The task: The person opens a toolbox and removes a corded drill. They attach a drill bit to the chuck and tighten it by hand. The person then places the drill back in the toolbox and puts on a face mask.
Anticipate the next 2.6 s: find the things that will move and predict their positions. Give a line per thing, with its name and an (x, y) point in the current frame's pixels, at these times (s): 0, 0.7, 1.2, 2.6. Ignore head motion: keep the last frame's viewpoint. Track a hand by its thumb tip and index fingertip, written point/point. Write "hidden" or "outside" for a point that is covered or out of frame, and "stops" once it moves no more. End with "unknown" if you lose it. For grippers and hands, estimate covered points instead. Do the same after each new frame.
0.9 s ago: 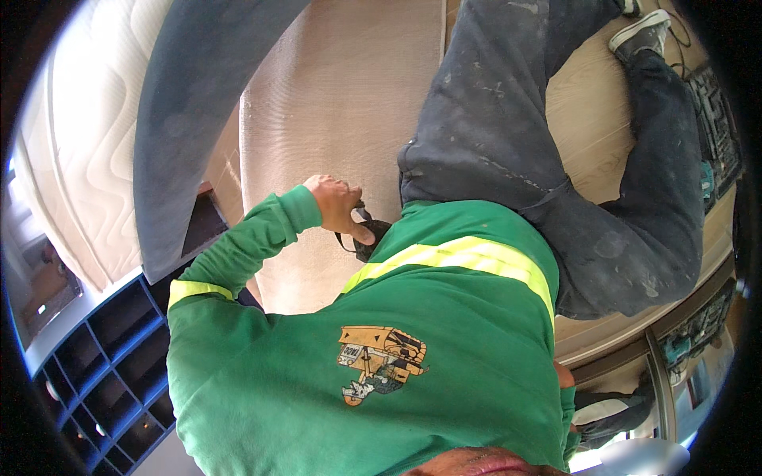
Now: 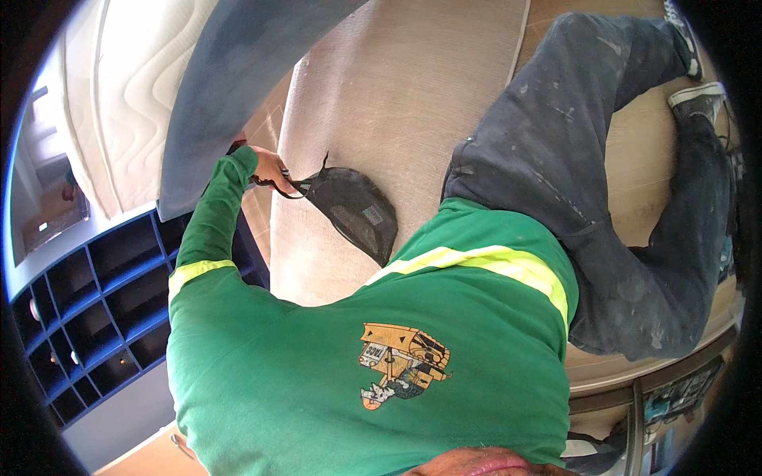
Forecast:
black pouch with strap: (355, 211) (366, 205) (322, 278) hidden
left hand: (293, 192)/(278, 191) (332, 165)/(338, 143) (320, 224)/(301, 142) outside
right hand: (514, 374)/(514, 372) (564, 377)/(562, 370) unknown

